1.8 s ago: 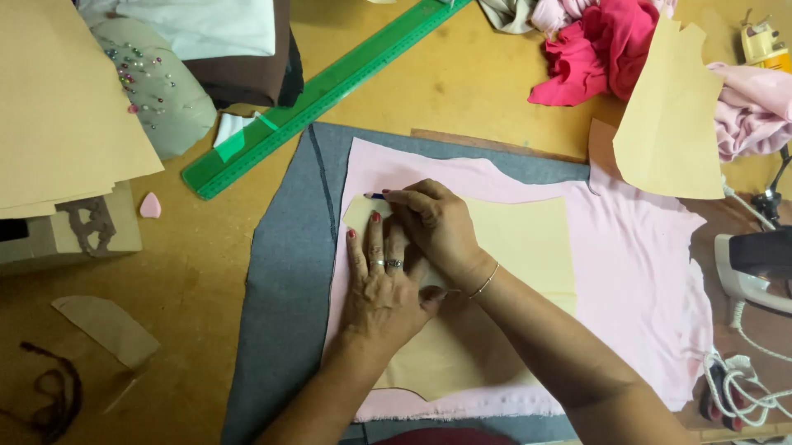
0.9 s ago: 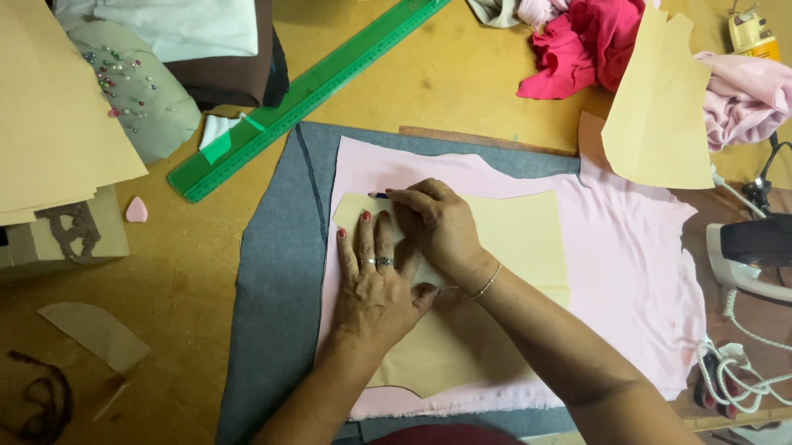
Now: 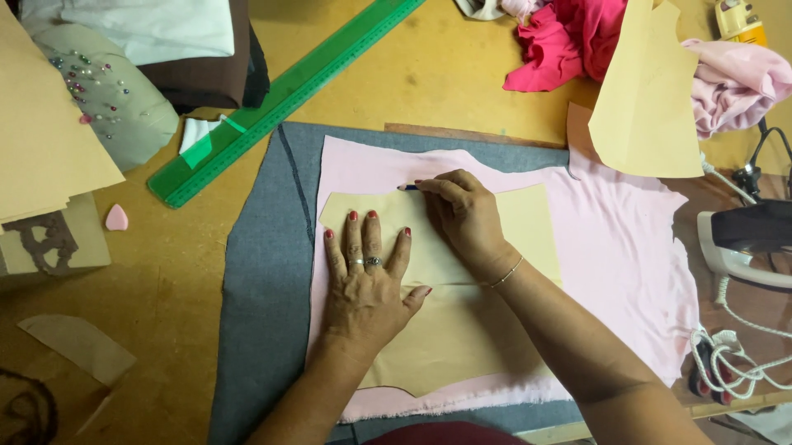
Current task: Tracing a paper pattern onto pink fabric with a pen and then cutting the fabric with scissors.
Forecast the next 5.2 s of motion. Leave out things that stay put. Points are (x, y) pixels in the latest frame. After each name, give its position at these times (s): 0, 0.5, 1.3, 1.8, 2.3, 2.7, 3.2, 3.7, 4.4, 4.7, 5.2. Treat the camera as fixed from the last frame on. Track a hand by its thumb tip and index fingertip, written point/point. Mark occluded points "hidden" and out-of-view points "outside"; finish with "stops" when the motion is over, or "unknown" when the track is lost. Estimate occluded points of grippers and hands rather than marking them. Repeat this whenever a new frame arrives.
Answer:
dark blue pencil: (413, 187) (428, 190) (456, 196) (466, 198) (496, 201) (485, 200) (524, 195) (545, 193) (521, 200) (523, 199) (562, 190)
right hand: (433, 192)/(418, 186) (445, 201)/(436, 190) (467, 209)/(460, 195) (476, 211)/(470, 199) (504, 212)/(501, 198) (494, 212)/(490, 199) (531, 205)/(530, 193) (550, 200)/(551, 190) (520, 198)/(515, 198) (518, 194)/(517, 199) (560, 188)/(557, 189)

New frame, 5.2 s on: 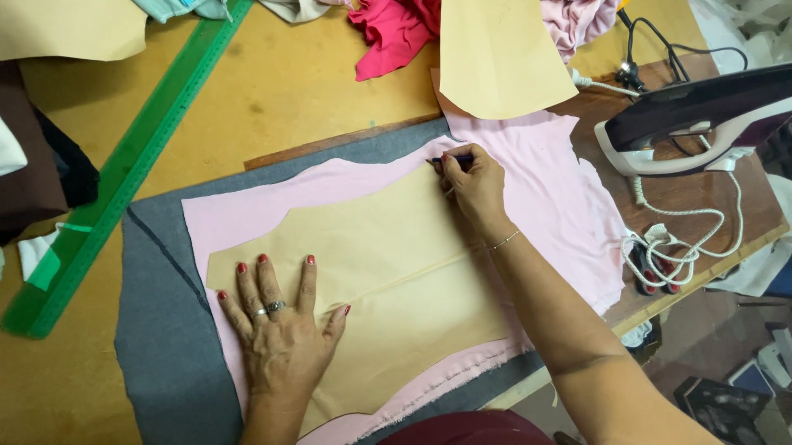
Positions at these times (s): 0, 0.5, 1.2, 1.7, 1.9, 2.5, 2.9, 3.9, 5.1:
dark blue pencil: (450, 159) (427, 224) (409, 314) (324, 431) (278, 436) (276, 435) (327, 441) (328, 422) (384, 358)
tan paper bodice pattern with shallow neckline: (361, 294) (359, 288) (370, 293) (361, 293) (355, 296) (356, 292) (353, 293) (352, 296) (348, 303)
left hand: (345, 307)/(311, 260) (346, 306)/(312, 257) (318, 384)/(323, 263) (298, 398)/(323, 263) (297, 392)/(321, 262) (296, 351)/(324, 262) (292, 346)/(324, 263) (289, 391)/(321, 264) (299, 400)/(316, 266)
right hand: (448, 158)/(445, 161) (432, 247)/(417, 236) (398, 354)/(400, 327) (343, 438)/(315, 431) outside/(277, 437) outside/(269, 435) outside/(324, 435) (337, 422)/(326, 421) (382, 377)/(380, 370)

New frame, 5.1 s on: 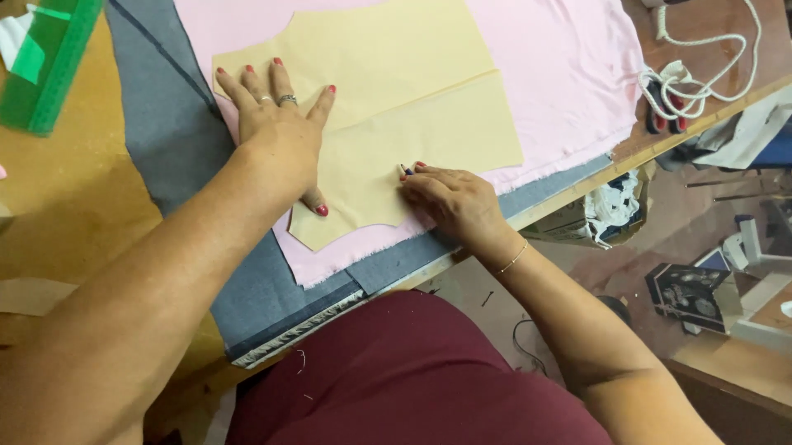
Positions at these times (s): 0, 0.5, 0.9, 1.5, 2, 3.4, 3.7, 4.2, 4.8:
dark blue pencil: (408, 173) (424, 191) (436, 205) (447, 191) (456, 182) (524, 153) (542, 153) (504, 146) (502, 156)
tan paper bodice pattern with shallow neckline: (369, 120) (378, 116) stops
left hand: (325, 223)/(330, 87) (381, 218)/(446, 154) (383, 205)/(456, 151) (375, 219)/(450, 151) (375, 222)/(450, 151) (374, 218)/(447, 149) (375, 217)/(447, 150) (437, 206)/(459, 146) (475, 89)/(467, 47)
right hand: (407, 194)/(405, 184) (417, 195)/(409, 182) (421, 210)/(412, 205) (433, 195)/(426, 195) (444, 184)/(437, 182) (512, 150)/(503, 151) (534, 148)/(526, 148) (504, 165)/(493, 154) (497, 177)/(491, 155)

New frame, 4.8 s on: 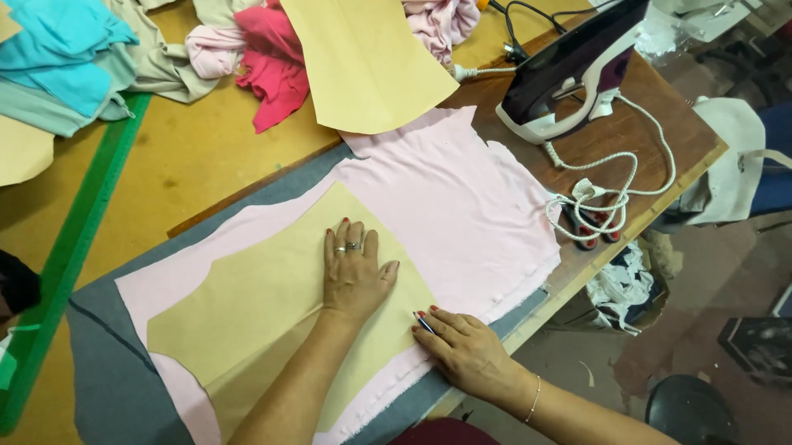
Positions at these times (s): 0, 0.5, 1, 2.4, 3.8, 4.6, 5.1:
dark blue pencil: (426, 325) (374, 200) (353, 195) (437, 312) (459, 259) (320, 313) (357, 116)
tan paper bodice pattern with shallow neckline: (303, 319) (301, 326) (300, 333) (292, 326) (340, 325) outside outside
tan paper bodice pattern with deep neckline: (369, 62) (369, 62) (369, 62) (369, 62) (369, 62) (369, 62) (345, 63)
left hand: (392, 264)/(372, 238) (408, 270)/(357, 212) (404, 268)/(352, 204) (401, 271)/(358, 202) (295, 425)/(303, 417) outside unknown
right hand: (426, 348)/(414, 328) (383, 204)/(380, 197) (360, 201)/(354, 193) (449, 334)/(446, 318) (449, 286)/(446, 250) (331, 363)/(325, 353) (334, 166)/(342, 115)

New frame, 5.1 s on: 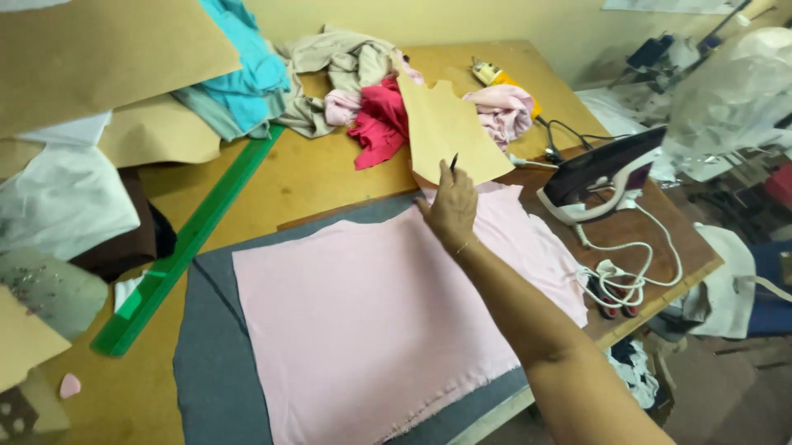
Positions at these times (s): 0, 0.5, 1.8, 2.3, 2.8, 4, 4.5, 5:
dark blue pencil: (453, 166) (488, 212) (505, 288) (484, 276) (492, 273) (475, 268) stops
tan paper bodice pattern with deep neckline: (445, 130) (463, 180) (391, 348) (388, 339) (405, 312) (391, 319) (391, 316) (400, 314)
right hand: (421, 201)/(444, 162) (489, 221)/(477, 224) (491, 308)/(496, 292) (463, 286)/(477, 272) (478, 276)/(488, 267) (463, 274)/(472, 265) (455, 275)/(470, 266) (461, 273)/(472, 264)

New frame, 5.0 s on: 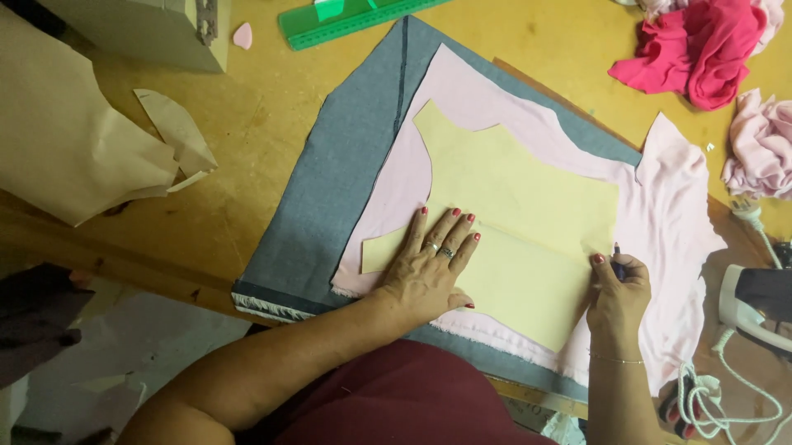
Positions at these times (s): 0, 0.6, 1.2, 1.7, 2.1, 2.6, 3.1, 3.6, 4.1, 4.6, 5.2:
dark blue pencil: (618, 265) (620, 266) (619, 263) (617, 266) (616, 262) (620, 255) (604, 291) (617, 290) (613, 274) stops
tan paper bodice pattern with deep neckline: (514, 237) (519, 236) (506, 234) (498, 233) (503, 230) (504, 225) (505, 230) (506, 229) (500, 227) (495, 230) (498, 237)
left hand: (473, 303)/(479, 234) (476, 302)/(482, 232) (478, 305)/(481, 234) (475, 261)/(482, 214) (480, 282)/(498, 224) (482, 275)/(499, 222) (481, 280)/(502, 227) (482, 279)/(502, 226) (484, 278)/(498, 224) (479, 282)/(496, 227) (477, 283)/(489, 229)
right hand: (599, 257)/(618, 259) (601, 258)/(623, 260) (602, 258)/(620, 261) (598, 256)/(612, 263) (594, 252)/(608, 260) (594, 247)/(607, 253) (557, 311)/(588, 291) (581, 295)/(601, 286) (588, 265)/(603, 270) (589, 268)/(599, 276) (588, 269)/(599, 277)

